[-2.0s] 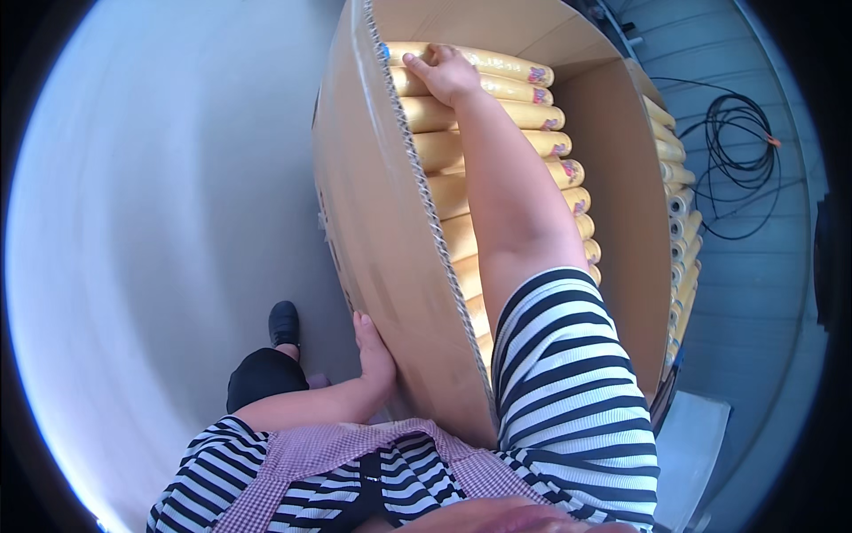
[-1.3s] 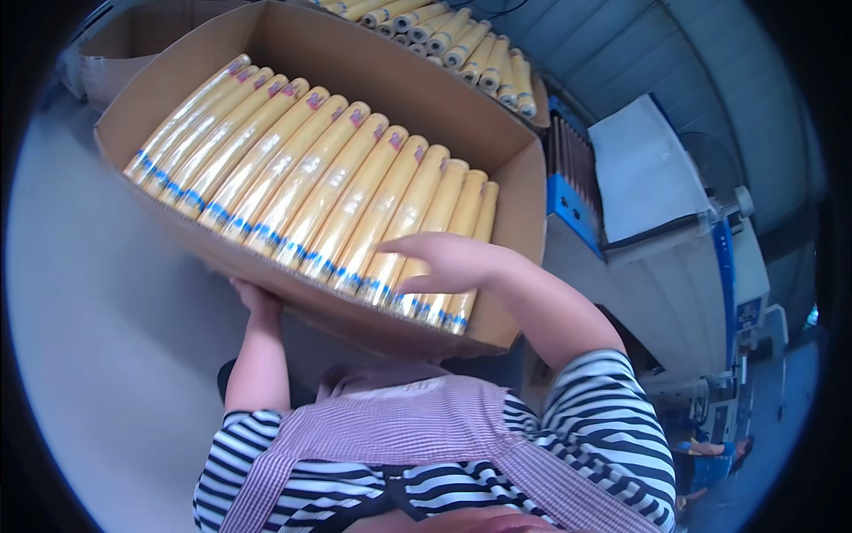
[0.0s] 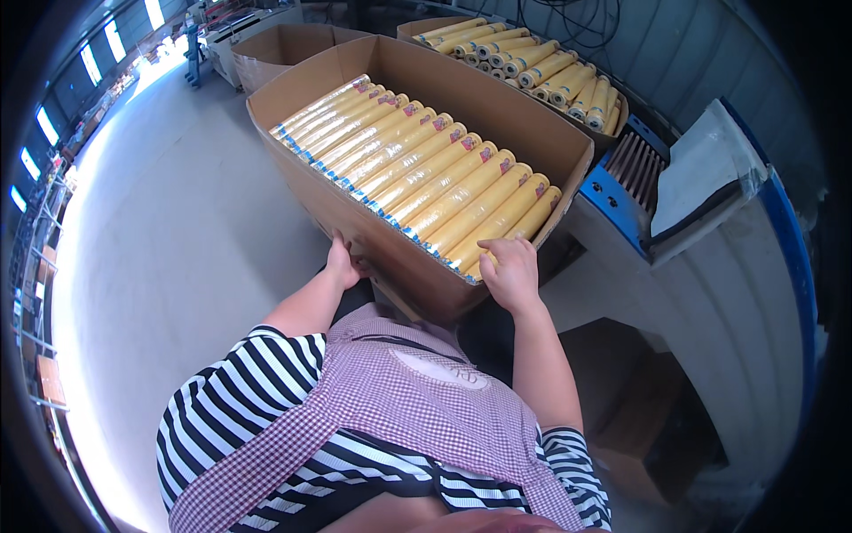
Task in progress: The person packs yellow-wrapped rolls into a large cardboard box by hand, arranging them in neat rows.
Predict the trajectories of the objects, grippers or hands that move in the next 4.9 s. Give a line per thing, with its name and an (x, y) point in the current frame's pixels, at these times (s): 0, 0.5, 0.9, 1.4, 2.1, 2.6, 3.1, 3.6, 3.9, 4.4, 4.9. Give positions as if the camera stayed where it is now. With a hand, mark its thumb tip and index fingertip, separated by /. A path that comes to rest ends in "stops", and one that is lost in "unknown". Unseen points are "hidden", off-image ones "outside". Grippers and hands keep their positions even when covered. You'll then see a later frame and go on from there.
left hand: (335, 227)/(352, 240) (354, 236)/(373, 246) (349, 227)/(363, 238) (350, 225)/(364, 235) (351, 225)/(364, 234) (355, 226)/(368, 234) (391, 223)/(394, 232) (410, 312)/(402, 291) (413, 316)/(405, 294) (409, 326)/(405, 307) (397, 337)/(397, 323)
right hand: (485, 257)/(484, 246) (482, 261)/(483, 248) (469, 250)/(473, 242) (466, 249)/(471, 241) (466, 249)/(472, 241) (467, 250)/(471, 242) (496, 224)/(500, 207) (511, 255)/(514, 232) (499, 264)/(504, 239) (499, 274)/(505, 247) (491, 276)/(498, 249)

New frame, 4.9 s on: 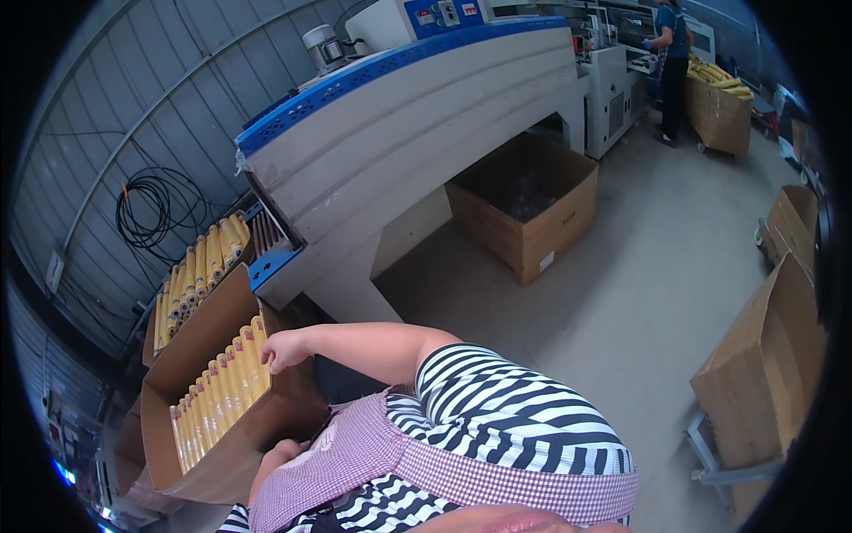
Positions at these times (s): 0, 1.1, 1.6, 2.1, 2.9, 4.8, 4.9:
left hand: (308, 449)/(306, 447) (311, 484)/(310, 484) (337, 454)/(331, 459) unknown
right hand: (276, 372)/(267, 363) (397, 410)/(357, 452) unknown

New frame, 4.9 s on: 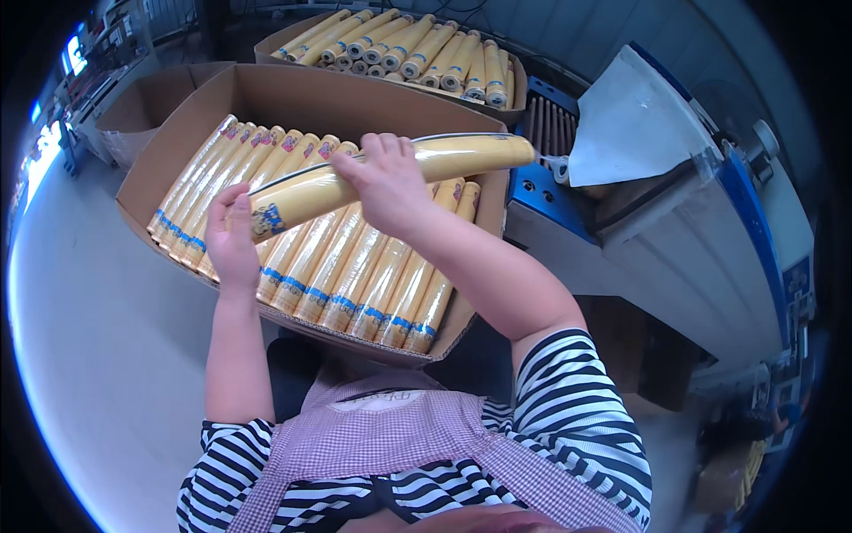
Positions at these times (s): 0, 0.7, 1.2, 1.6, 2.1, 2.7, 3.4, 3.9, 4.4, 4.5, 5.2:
yellow wrapped roll: (393, 167) (303, 232) (448, 259) (441, 266) (442, 279) (439, 287) (428, 272) (428, 272) (428, 272) (428, 272) (408, 251)
yellow wrapped roll: hidden (536, 140) (536, 140) (536, 140) (499, 122) (471, 101) (408, 123) (353, 198) (358, 206) (396, 165) (443, 263)
left hand: (232, 195)/(242, 185) (205, 248)/(215, 224) (296, 307)/(290, 302) (332, 312)/(331, 294) (442, 112)/(429, 114) (426, 84)/(395, 79) (327, 114)/(311, 106) (238, 265)/(221, 255) (253, 329)/(226, 306) (248, 325)/(225, 297) (401, 293)/(384, 242)
right hand: (362, 179)/(338, 164) (317, 219)/(290, 214) (444, 272)/(435, 272) (460, 207)/(458, 200) (462, 184)/(464, 181) (461, 177)/(468, 175) (498, 131)/(465, 118) (457, 127)/(423, 122) (465, 110)/(428, 107) (468, 104)/(440, 100) (440, 226)/(455, 205)

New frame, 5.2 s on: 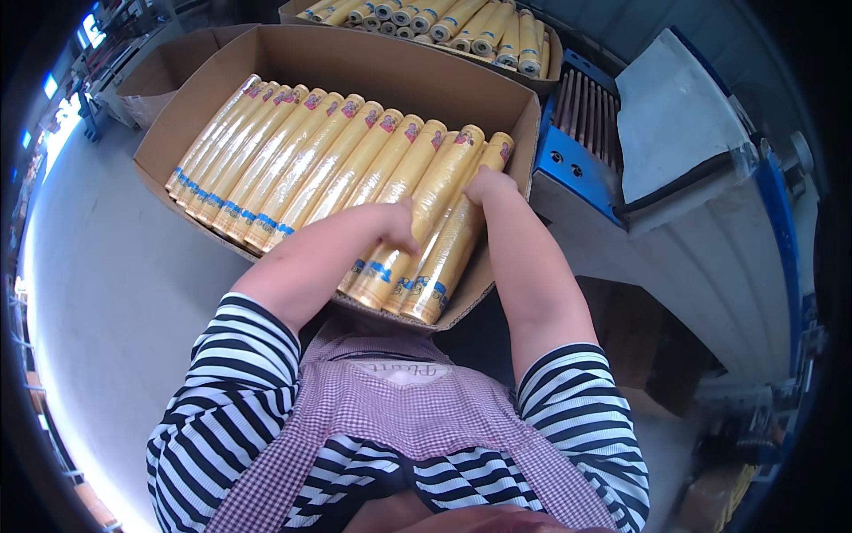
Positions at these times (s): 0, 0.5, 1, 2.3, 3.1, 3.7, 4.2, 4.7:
yellow wrapped roll: (426, 213) (429, 217) (414, 219) (406, 230) (422, 205) (416, 218) stops
yellow wrapped roll: (462, 229) (464, 215) (486, 160) (460, 177) (460, 227) stops
yellow wrapped roll: hidden hidden (604, 112) (604, 112) (519, 69) (294, 63) (377, 171) (392, 202)
left hand: (417, 256)/(403, 203) (433, 245)/(417, 196) (431, 184)/(422, 164) (448, 115)/(434, 67) (447, 180)/(438, 166) (251, 128)/(214, 112) (304, 237)/(295, 230) (313, 237)/(302, 225)
right hand: (463, 190)/(480, 170) (464, 175)/(506, 152) (486, 145)/(525, 101) (455, 142)/(507, 93) (535, 99)/(542, 72) (358, 98)/(344, 64) (398, 171)/(381, 165) (405, 224)/(381, 211)

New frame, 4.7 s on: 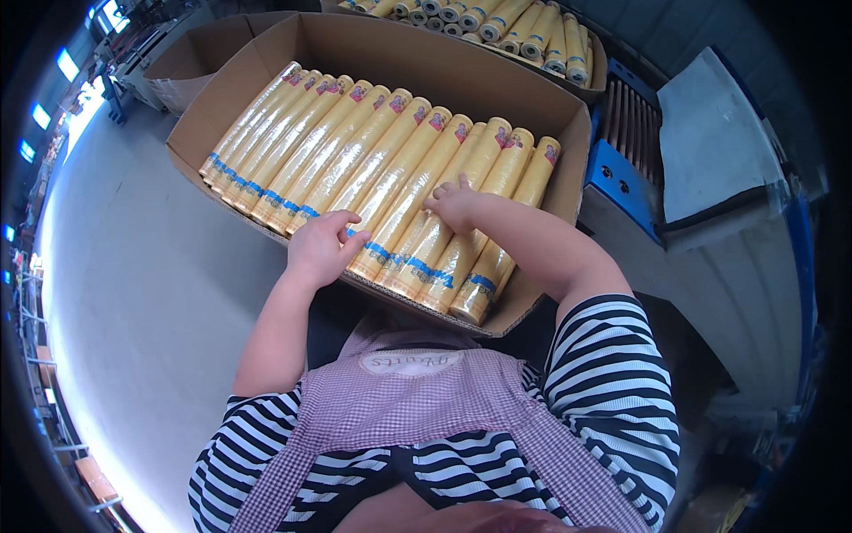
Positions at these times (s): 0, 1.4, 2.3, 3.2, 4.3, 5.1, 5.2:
yellow wrapped roll: hidden hidden hidden (626, 122) (455, 112) (424, 198) (424, 198)
left hand: (367, 236)/(354, 223) (362, 229)/(348, 215) (433, 272)/(404, 242) (450, 280)/(423, 224) (306, 103)/(330, 92) (326, 176)/(326, 178) (329, 176)/(329, 178)
right hand: (452, 226)/(428, 211) (472, 305)/(458, 292) (507, 283)/(482, 262) (499, 285)/(483, 269) (476, 113)/(446, 94) (419, 211)/(409, 200) (421, 209)/(410, 201)

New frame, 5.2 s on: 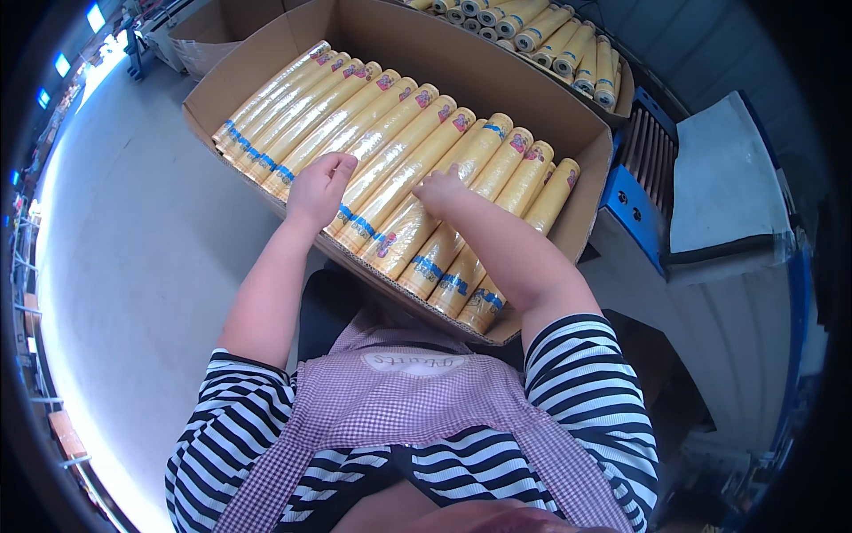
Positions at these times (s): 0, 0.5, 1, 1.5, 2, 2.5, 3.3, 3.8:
yellow wrapped roll: (439, 196) (476, 39) (445, 187) (433, 192) (449, 193) (439, 191) stops
yellow wrapped roll: hidden hidden hidden hidden (669, 176) (669, 176) (603, 107) (403, 180)
left hand: (352, 159)/(349, 161) (356, 159)/(341, 134) (434, 220)/(440, 167) (426, 225)/(436, 176) (420, 257)/(418, 217) (422, 254)/(421, 217) (438, 254)/(434, 222) (433, 317)/(438, 303)
right hand: (434, 206)/(424, 196) (474, 84)/(486, 54) (518, 158)/(525, 144) (546, 232)/(553, 210) (536, 240)/(543, 222) (529, 244)/(540, 237) (627, 133)/(621, 108) (423, 178)/(399, 180)

